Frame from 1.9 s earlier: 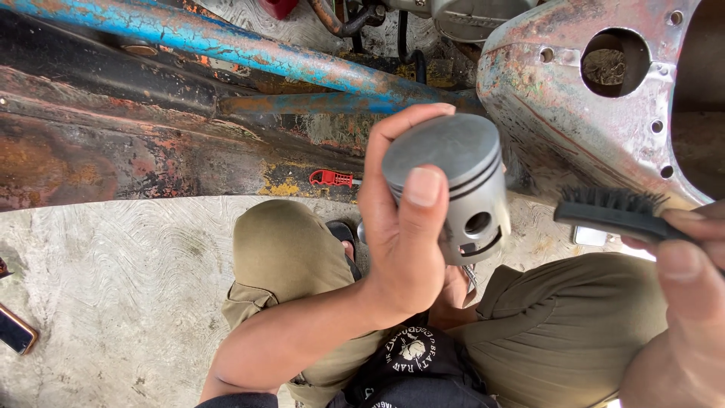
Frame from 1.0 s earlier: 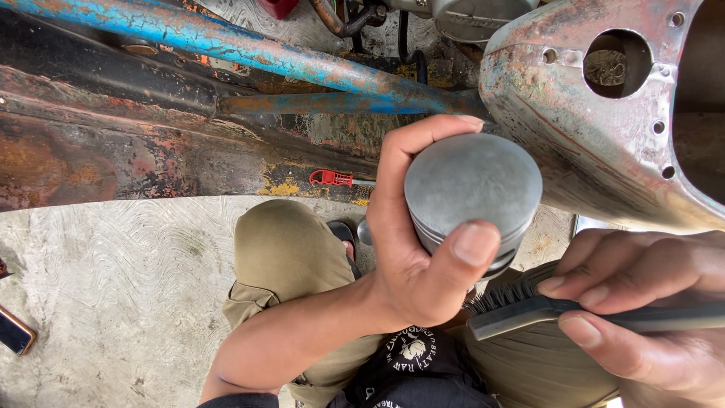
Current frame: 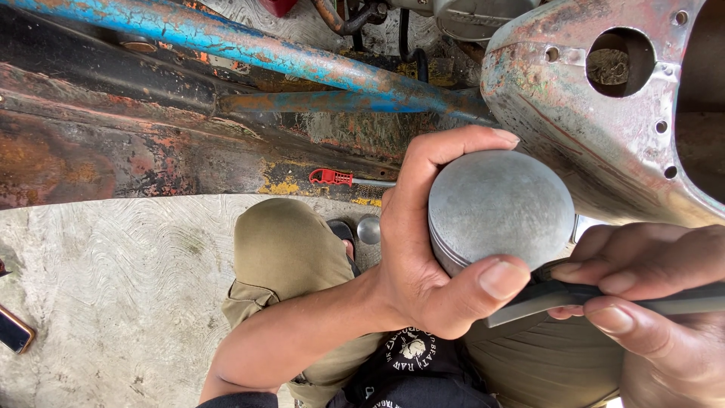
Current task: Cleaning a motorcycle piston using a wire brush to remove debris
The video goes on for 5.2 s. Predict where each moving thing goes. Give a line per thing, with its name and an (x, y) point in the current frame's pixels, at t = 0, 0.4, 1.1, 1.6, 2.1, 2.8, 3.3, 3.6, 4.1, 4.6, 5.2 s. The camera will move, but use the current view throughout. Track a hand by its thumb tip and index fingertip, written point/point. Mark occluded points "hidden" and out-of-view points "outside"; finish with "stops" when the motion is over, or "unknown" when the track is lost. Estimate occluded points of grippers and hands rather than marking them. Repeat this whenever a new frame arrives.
silver metal piston: (500, 218) (492, 205) (492, 205) (480, 196) (474, 199) (483, 206) (485, 206) (485, 204) (484, 209) (482, 205) (479, 211)
black-handled wire brush: (583, 296) (580, 281) (594, 276) (580, 266) (571, 274) (573, 286) (570, 283) (565, 290) (593, 280) (593, 268) (633, 244)
left hand: (507, 261)/(494, 139) (485, 196)/(494, 138) (469, 155)/(501, 146) (448, 139)/(489, 137) (448, 165)/(476, 133) (473, 211)/(478, 135) (481, 208)/(486, 136) (478, 205)/(486, 134) (467, 203)/(481, 136) (464, 183)/(484, 134) (456, 179)/(492, 142)
right hand: (609, 313)/(610, 282) (616, 304)/(618, 275) (646, 295)/(646, 275) (611, 302)/(637, 279) (595, 295)/(614, 277) (585, 301)/(603, 283) (582, 297)/(597, 278) (581, 309)/(598, 284) (623, 295)/(635, 269) (621, 281)/(632, 258) (694, 254)/(678, 255)

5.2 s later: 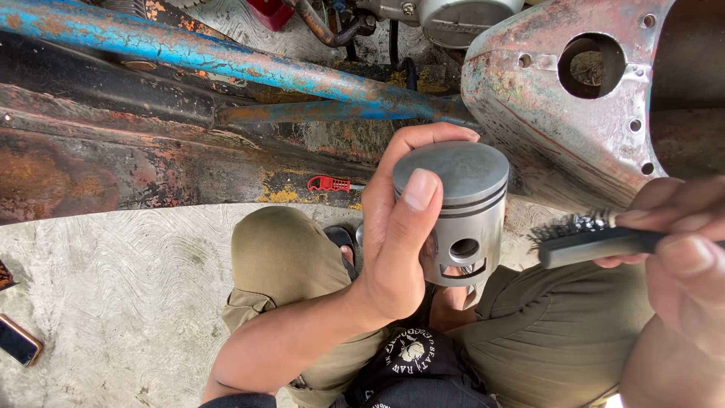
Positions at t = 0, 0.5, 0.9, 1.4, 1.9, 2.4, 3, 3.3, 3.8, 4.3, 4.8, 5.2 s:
silver metal piston: (458, 212) (477, 225) (483, 229) (483, 228) (483, 231) (482, 229) (477, 226) stops
black-handled wire brush: (617, 240) (607, 260) (599, 266) (594, 270) (592, 271) (588, 277) (573, 291) (579, 283) (589, 277) (575, 291) (598, 265) (594, 274)
left hand: (431, 182)/(470, 146) (459, 195)/(490, 159) (472, 200)/(500, 167) (473, 195)/(501, 169) (473, 195)/(507, 171) (474, 193)/(506, 172) (464, 187)/(504, 169) (458, 180)/(504, 170) (442, 166)/(514, 171) (439, 160)/(518, 172) (442, 158)/(521, 176) (445, 158)/(521, 176)
right hand: (674, 248)/(660, 250) (645, 273)/(647, 255) (633, 282)/(641, 265) (623, 291)/(634, 265) (615, 288)/(631, 265) (608, 292)/(629, 270) (590, 301)/(612, 278) (598, 293)/(620, 269) (608, 295)/(625, 273) (594, 303)/(612, 283) (625, 280)/(641, 256) (613, 290)/(632, 268)

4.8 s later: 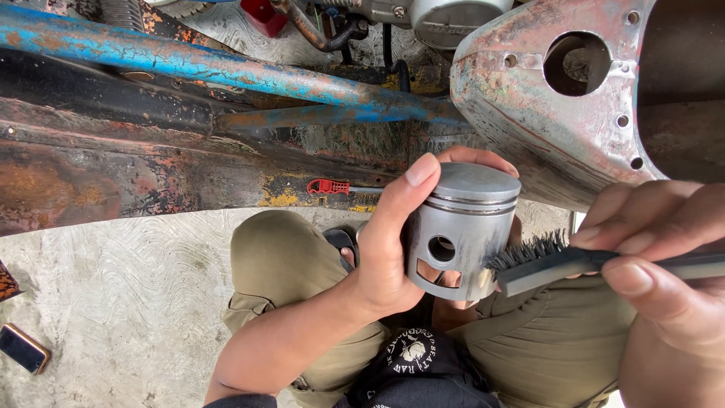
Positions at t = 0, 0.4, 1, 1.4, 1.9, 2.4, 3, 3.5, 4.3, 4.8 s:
silver metal piston: (463, 230) (463, 230) (465, 232) (462, 228) (469, 233) (466, 233) (469, 234) (477, 235) (481, 239) (482, 231)
black-handled wire brush: (589, 262) (585, 271) (590, 262) (585, 272) (564, 304) (574, 292) (583, 273) (562, 305) (598, 274) (594, 270)
left hand: (429, 161)/(509, 176) (433, 161)/(508, 177) (436, 162)/(510, 178) (434, 159)/(509, 176) (440, 166)/(515, 182) (440, 168)/(514, 182) (445, 171)/(512, 182) (464, 196)/(511, 182) (473, 221)/(511, 184) (480, 222)/(501, 173)
right hand: (616, 276)/(630, 252) (604, 286)/(621, 264) (613, 279)/(629, 257) (598, 290)/(615, 267) (578, 318)/(593, 295) (596, 304)/(610, 282) (602, 290)/(620, 268) (571, 321)/(588, 297) (638, 294)/(653, 273) (623, 292)/(640, 272)

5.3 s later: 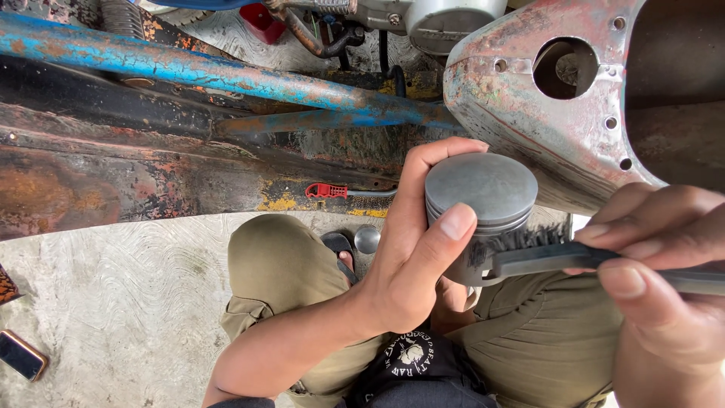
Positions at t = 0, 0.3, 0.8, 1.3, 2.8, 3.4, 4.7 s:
silver metal piston: (480, 215) (484, 217) (479, 220) (483, 226) (462, 217) (467, 213) (469, 207)
black-handled wire brush: (589, 257) (585, 262) (596, 264) (623, 254) (572, 292) (600, 263) (586, 269)
left hand: (461, 215)/(477, 151) (464, 221)/(478, 153) (457, 221)/(473, 153) (476, 227)/(481, 161) (485, 215)/(471, 173) (495, 211)/(468, 167) (500, 207)/(466, 162)
right hand: (619, 273)/(625, 259) (614, 274)/(626, 261) (622, 275)/(633, 261) (661, 274)/(666, 264) (604, 309)/(620, 282) (590, 301)/(612, 279) (589, 290)/(612, 272)

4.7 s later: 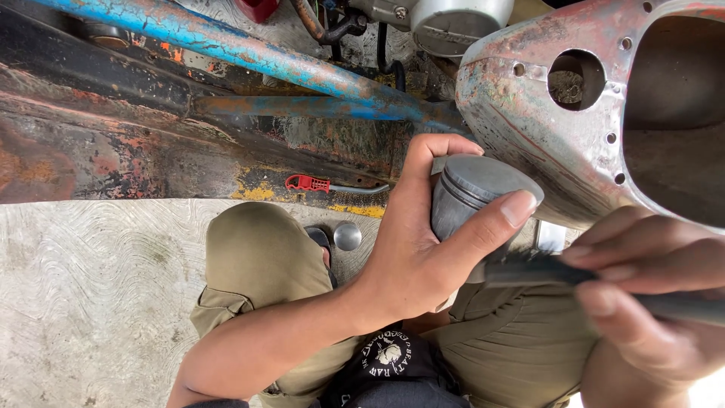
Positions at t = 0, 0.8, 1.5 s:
black-handled wire brush: (580, 275) (591, 259) (581, 268)
right hand: (581, 296)/(605, 280) (588, 278)/(615, 270) (584, 285)/(608, 270)

